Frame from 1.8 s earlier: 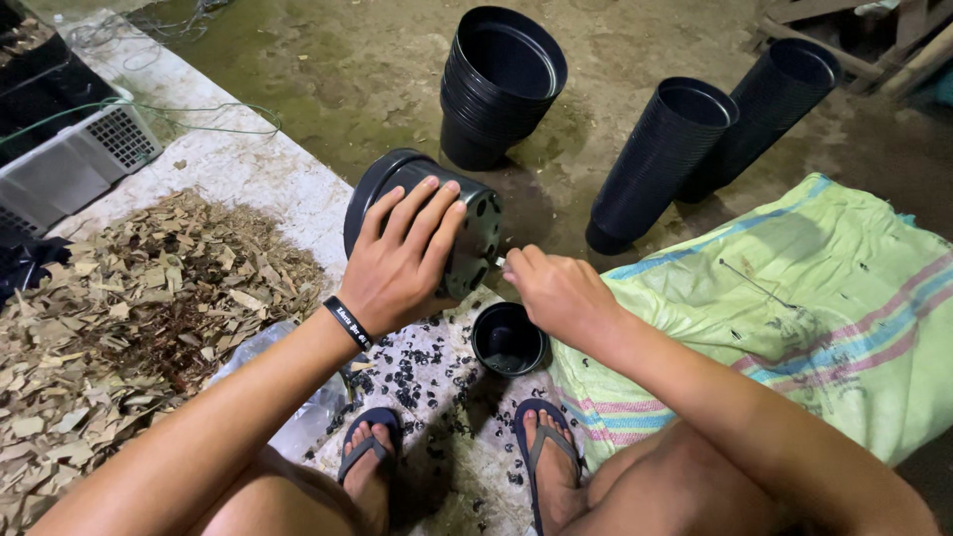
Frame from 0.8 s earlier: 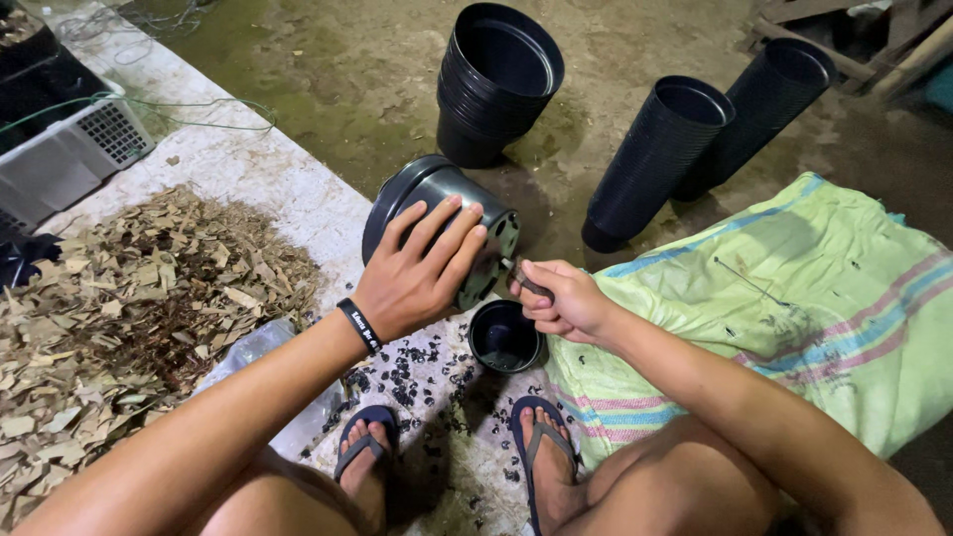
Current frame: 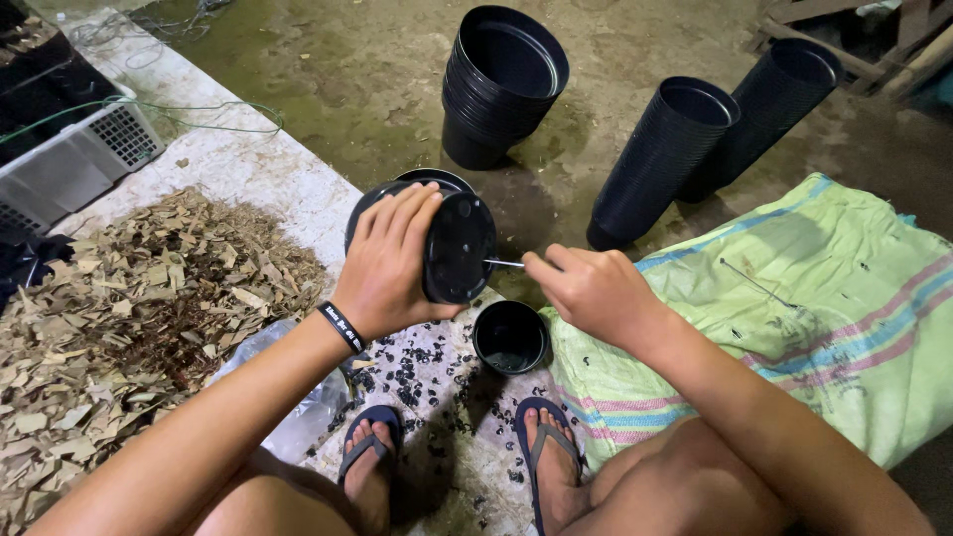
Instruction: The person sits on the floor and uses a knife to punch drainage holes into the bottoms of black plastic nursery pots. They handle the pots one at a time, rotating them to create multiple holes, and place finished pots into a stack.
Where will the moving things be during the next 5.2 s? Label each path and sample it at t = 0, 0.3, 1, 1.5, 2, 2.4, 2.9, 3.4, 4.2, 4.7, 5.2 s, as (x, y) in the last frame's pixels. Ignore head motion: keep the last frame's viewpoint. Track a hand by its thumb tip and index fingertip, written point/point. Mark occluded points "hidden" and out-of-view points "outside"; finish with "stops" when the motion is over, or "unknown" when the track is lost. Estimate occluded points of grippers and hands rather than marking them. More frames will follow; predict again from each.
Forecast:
small knife: (518, 265) (519, 268) (517, 275) (502, 285) (489, 284) (495, 293) (508, 275) (485, 287) (491, 267) (477, 274) (475, 277)
black plastic nursery pot: (429, 243) (431, 247) (438, 249) (458, 274) (449, 274) (435, 245) (438, 242) (431, 224) (450, 234) (430, 217) (428, 217)
left hand: (456, 306)/(433, 191) (461, 309)/(436, 194) (467, 309)/(435, 189) (481, 334)/(463, 216) (479, 329)/(468, 218) (460, 267)/(478, 215) (463, 310)/(456, 197) (459, 296)/(467, 203) (478, 294)/(437, 177) (468, 286)/(458, 186) (460, 286)/(461, 190)
right hand: (544, 284)/(530, 260) (552, 284)/(524, 258) (532, 282)/(527, 269) (510, 298)/(517, 276) (493, 294)/(508, 273) (494, 289)/(515, 311) (526, 301)/(482, 263) (493, 292)/(468, 283) (525, 297)/(504, 259) (504, 302)/(483, 265) (505, 303)/(489, 270)

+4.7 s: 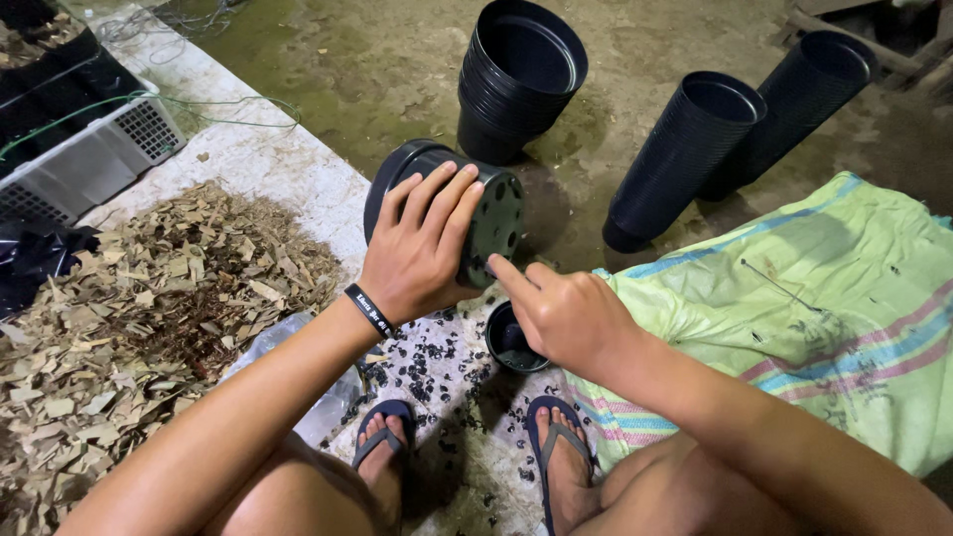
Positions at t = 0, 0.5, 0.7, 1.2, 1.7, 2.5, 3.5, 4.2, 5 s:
small knife: (491, 271) (489, 274) (492, 275) (499, 278) (493, 287) (507, 292) (497, 268) (532, 273) (513, 273)
black plastic nursery pot: (445, 213) (443, 213) (448, 223) (459, 227) (456, 237) (459, 218) (442, 234) (436, 210) (472, 279)
left hand: (482, 283)/(473, 182) (474, 283)/(476, 186) (482, 273)/(486, 196) (494, 286)/(472, 188) (478, 309)/(471, 193) (473, 254)/(492, 212) (470, 300)/(466, 189) (475, 272)/(457, 170) (490, 341)/(483, 213)
right hand: (518, 300)/(497, 263) (520, 301)/(504, 268) (502, 301)/(490, 286) (508, 280)/(496, 300) (521, 308)/(512, 275) (512, 281)/(499, 309) (535, 292)/(510, 254) (535, 285)/(525, 272) (530, 287)/(524, 275)

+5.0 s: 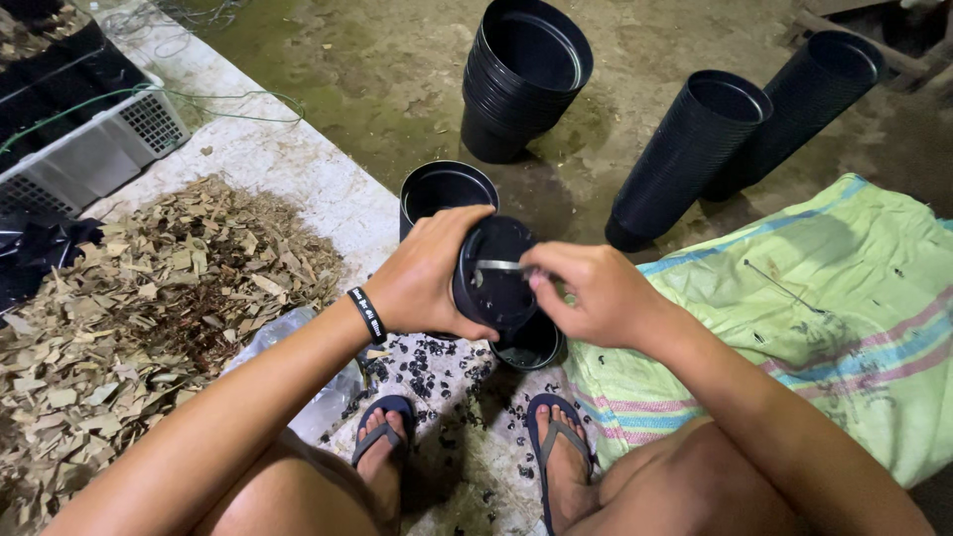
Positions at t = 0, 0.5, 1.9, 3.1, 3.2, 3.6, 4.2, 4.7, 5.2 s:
small knife: (518, 266) (575, 228) (585, 235) (577, 236) (577, 236) (614, 222) (589, 214) (560, 259) (575, 246)
black plastic nursery pot: (476, 272) (481, 260) (451, 195) stops
black plastic nursery pot: (529, 341) (529, 341) (527, 337) (523, 340) (524, 342) (545, 296) (530, 252) (514, 301) (496, 300)
left hand: (493, 335)/(489, 206) (496, 303)/(460, 186) (525, 377)/(531, 356) (535, 371)/(528, 372) (542, 359)/(536, 359) (498, 257)/(499, 267) (436, 227)/(440, 220) (502, 372)/(495, 213) (490, 364)/(496, 232)
right hand: (535, 281)/(529, 269) (551, 246)/(564, 249) (562, 249)/(580, 251) (558, 255)/(578, 254) (560, 255)/(580, 253) (579, 243)/(599, 234) (540, 306)/(576, 192) (535, 358)/(534, 229) (579, 248)/(587, 267)

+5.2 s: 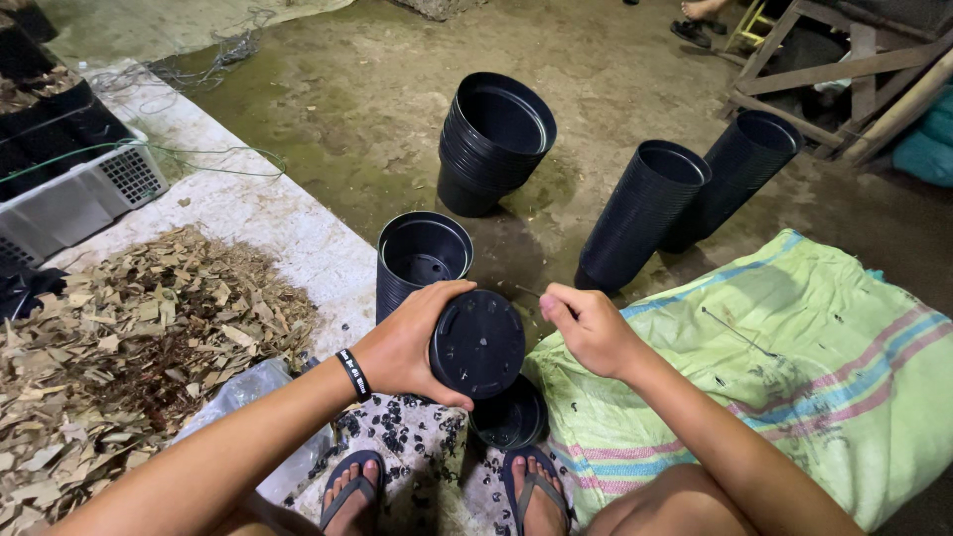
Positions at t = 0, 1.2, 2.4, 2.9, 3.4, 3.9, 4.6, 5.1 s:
small knife: (542, 296) (509, 322) (519, 308) (507, 321) (511, 307) (504, 313) (519, 308) (527, 315)
black plastic nursery pot: (471, 344) (464, 362) (448, 338) (432, 313) (434, 308) (432, 301) (448, 319) (462, 340)
left hand: (465, 407)/(470, 283) (469, 419)/(480, 305) (466, 396)/(470, 286) (448, 390)/(480, 295) (456, 383)/(471, 276) (457, 356)/(478, 294) (462, 381)/(460, 264) (461, 400)/(469, 280)
right hand: (545, 298)/(553, 315) (507, 332)/(535, 327) (534, 330)/(501, 297) (507, 319)/(493, 314) (515, 321)/(505, 293) (510, 323)/(505, 310) (533, 314)/(518, 328) (530, 320)/(524, 308)

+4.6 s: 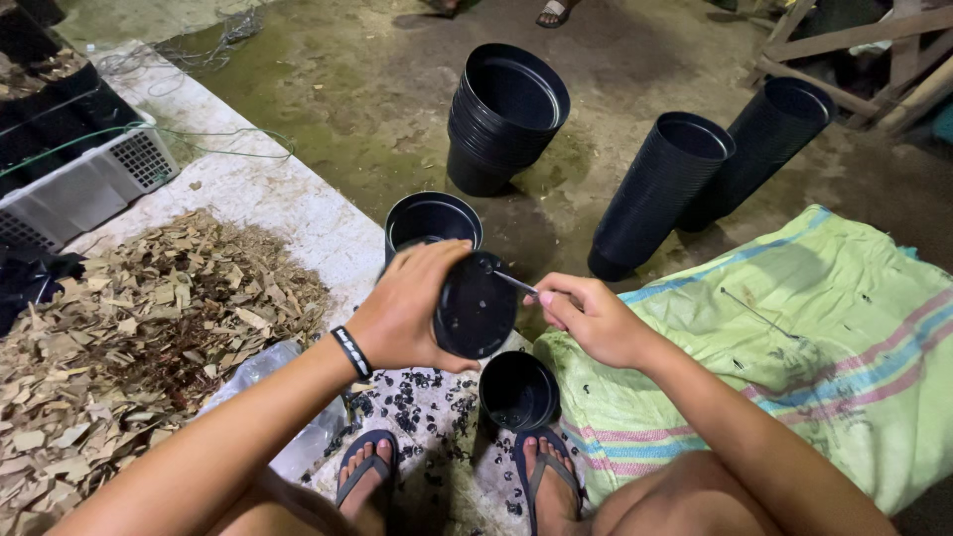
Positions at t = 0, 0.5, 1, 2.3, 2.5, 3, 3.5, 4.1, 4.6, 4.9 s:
small knife: (529, 289) (537, 297) (546, 293) (507, 330) (512, 324) (502, 317) (508, 300) (510, 308) (496, 306) (500, 313)
black plastic nursery pot: (454, 302) (468, 324) (463, 320) (450, 315) (446, 308) (437, 293) (430, 278) stops
left hand: (470, 365)/(465, 245) (468, 386)/(475, 262) (464, 381)/(468, 259) (463, 368)/(450, 256) (465, 361)/(453, 250) (461, 359)/(473, 252) (463, 347)/(458, 238) (457, 345)/(467, 242) (453, 349)/(468, 246) (453, 349)/(471, 253)
right hand: (543, 295)/(528, 310) (540, 303)/(533, 290) (548, 307)/(544, 285) (534, 339)/(505, 319) (540, 340)/(502, 314) (516, 325)/(503, 317) (533, 321)/(506, 298) (512, 316)/(508, 312) (532, 327)/(509, 299) (509, 321)/(502, 310)

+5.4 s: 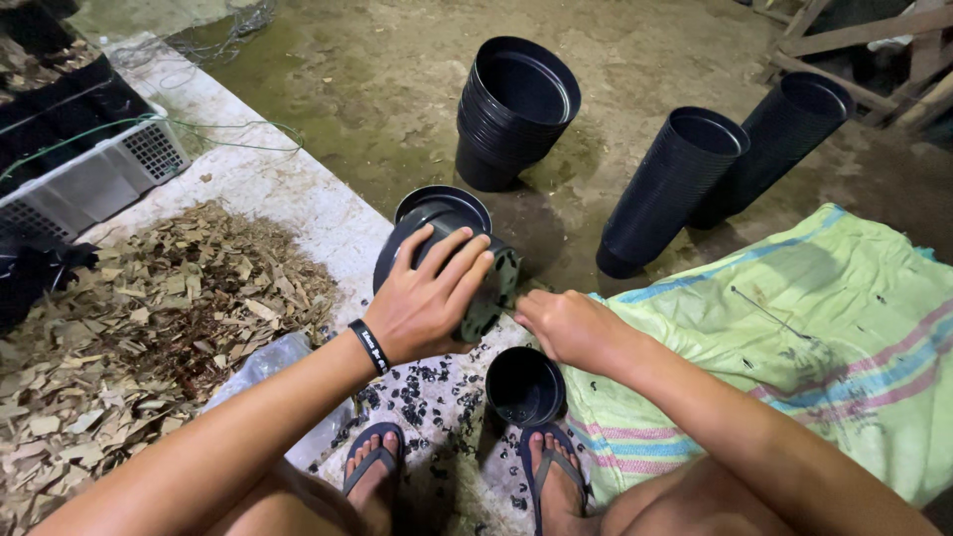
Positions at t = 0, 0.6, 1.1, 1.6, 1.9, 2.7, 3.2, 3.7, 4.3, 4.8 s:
small knife: (511, 311) (534, 300) (549, 295) (547, 291) (548, 297) (577, 272) (555, 279) (524, 319) (505, 324) (501, 334)
black plastic nursery pot: (447, 274) (448, 258) (447, 265) (465, 283) (462, 282) (486, 277) (479, 295) (464, 279) (456, 292) (455, 307)
left hand: (469, 345)/(488, 253) (477, 328)/(475, 239) (475, 322)/(439, 208) (480, 340)/(456, 223) (477, 338)/(451, 222) (472, 334)/(457, 217) (479, 362)/(473, 229) (481, 338)/(453, 214) (485, 348)/(462, 234) (485, 356)/(459, 249)
right hand: (521, 320)/(530, 317) (537, 284)/(525, 309) (547, 309)/(552, 299) (530, 322)/(534, 297) (530, 330)/(534, 310) (535, 321)/(542, 266) (541, 306)/(546, 285) (529, 331)/(555, 328) (524, 331)/(523, 302) (513, 343)/(522, 323)

